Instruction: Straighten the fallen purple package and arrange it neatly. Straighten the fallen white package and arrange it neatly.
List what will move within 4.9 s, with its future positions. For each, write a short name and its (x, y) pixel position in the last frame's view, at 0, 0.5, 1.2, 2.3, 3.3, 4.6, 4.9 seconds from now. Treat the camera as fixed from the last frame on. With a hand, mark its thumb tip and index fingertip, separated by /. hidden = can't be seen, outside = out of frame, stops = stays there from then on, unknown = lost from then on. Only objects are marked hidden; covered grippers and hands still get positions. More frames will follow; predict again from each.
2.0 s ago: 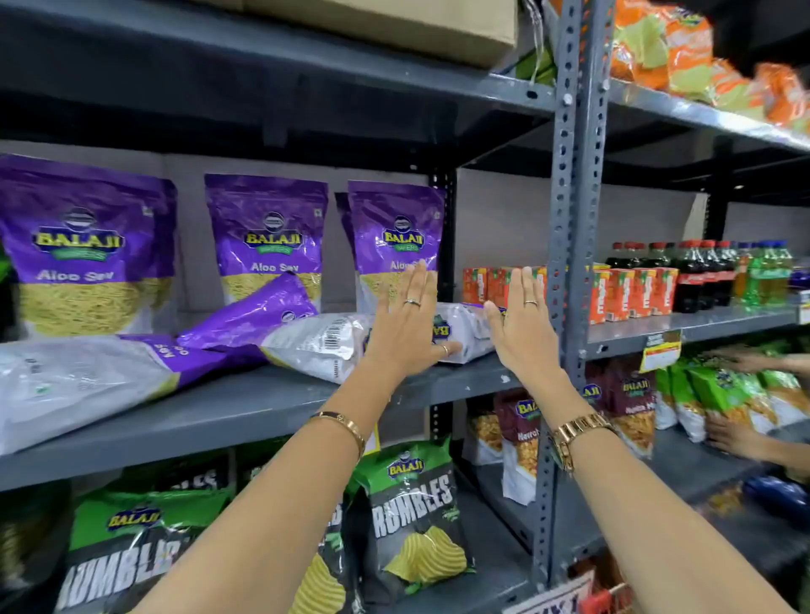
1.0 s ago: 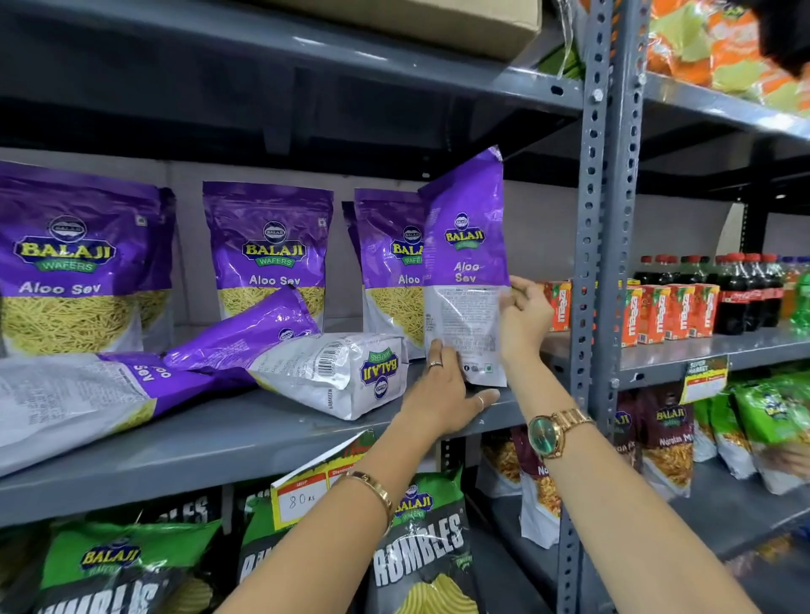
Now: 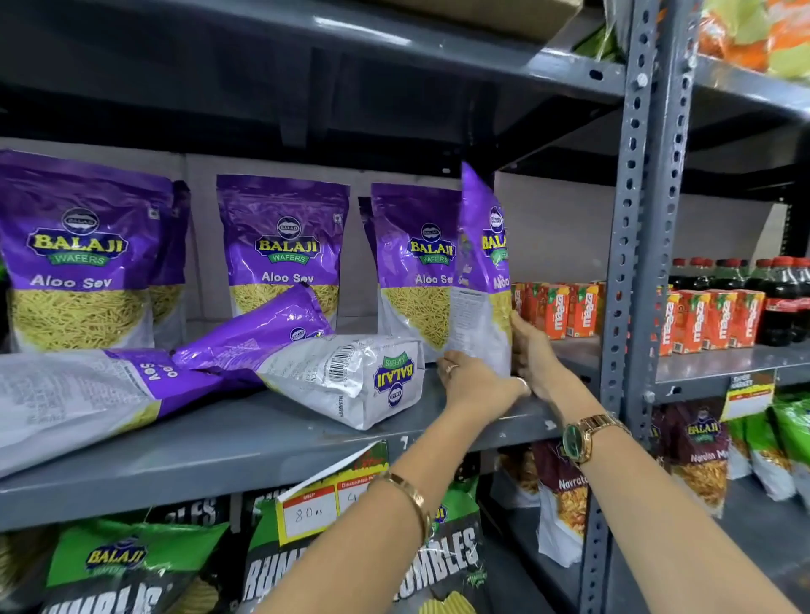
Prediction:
purple and white Aloo Sev pouch: (314, 362) (314, 362) (314, 362) (323, 362) (305, 283) (315, 291) (330, 286)
left hand: (531, 391)/(450, 351) (460, 365)/(408, 327) (519, 389)/(434, 340) (332, 362)/(253, 367) (271, 370)/(263, 319) (290, 291)/(317, 301) (307, 310)/(292, 308)
right hand: (502, 316)/(486, 336) (497, 313)/(503, 331) (530, 323)/(516, 334) (352, 324)/(386, 325) (322, 363)/(351, 339) (284, 372)/(336, 326) (336, 360)/(342, 332)

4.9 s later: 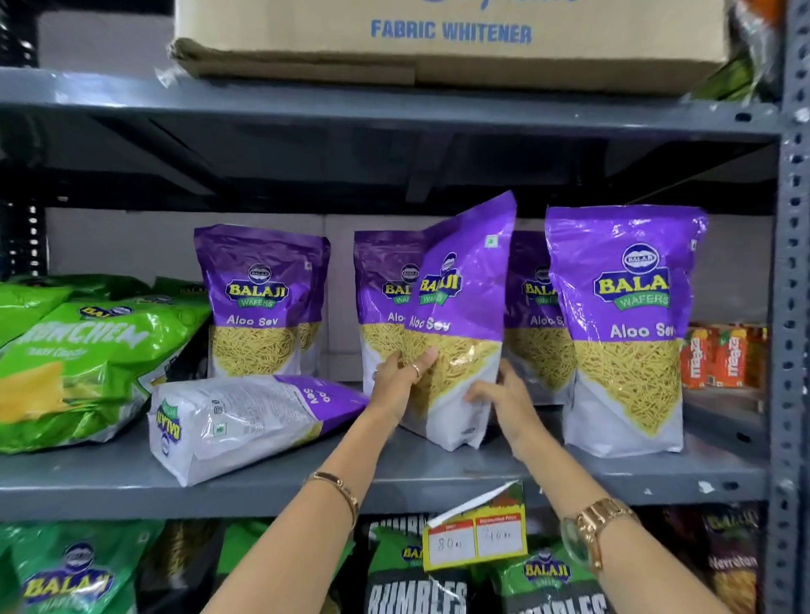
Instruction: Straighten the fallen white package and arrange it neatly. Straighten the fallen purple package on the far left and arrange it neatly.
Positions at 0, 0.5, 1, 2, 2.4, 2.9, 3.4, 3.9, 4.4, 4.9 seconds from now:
purple and white Aloo Sev pouch: (456, 327) (433, 325) stops
purple and white Aloo Sev pouch: (251, 420) (251, 420) (251, 420) (278, 410) (274, 411) (280, 372) (274, 334) (270, 330) (269, 325) (264, 321)
left hand: (440, 349)/(418, 346) (424, 401)/(385, 356) (409, 412)/(365, 361) (272, 412)/(245, 360) (221, 421)/(208, 378) (192, 438)/(175, 388) (257, 436)/(182, 386) (264, 404)/(182, 385) (278, 417)/(221, 371) (248, 421)/(222, 368)
right hand: (465, 397)/(468, 370) (475, 377)/(464, 370) (471, 391)/(473, 374) (320, 411)/(333, 445) (282, 395)/(309, 411) (298, 372)/(295, 346) (275, 338)/(279, 315) (317, 316)/(290, 325) (267, 340)/(250, 363) (284, 335)/(290, 362)

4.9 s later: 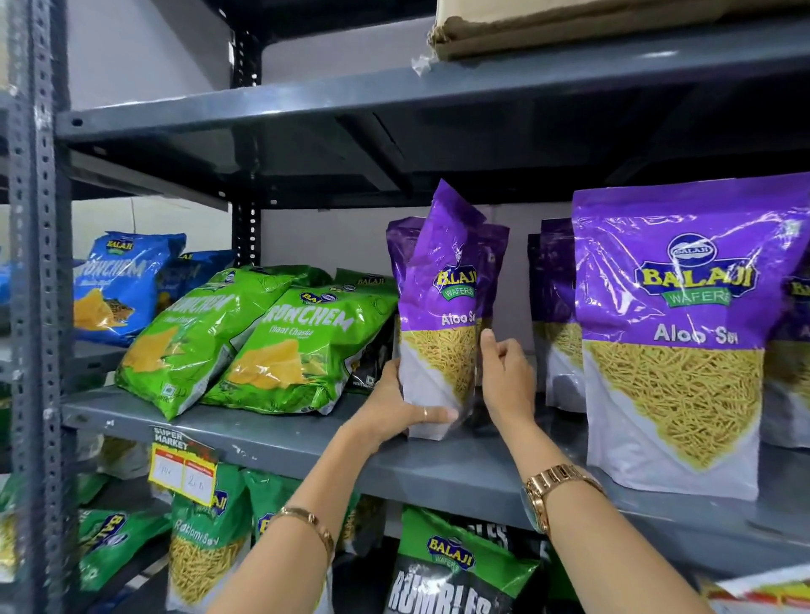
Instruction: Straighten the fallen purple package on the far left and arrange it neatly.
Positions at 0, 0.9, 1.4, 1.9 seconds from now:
left hand: (452, 416)/(418, 358) (412, 403)/(394, 370) (406, 404)/(383, 373) (403, 410)/(363, 374)
right hand: (485, 331)/(486, 359) (439, 360)/(480, 361) (433, 392)/(461, 375) (436, 406)/(474, 382)

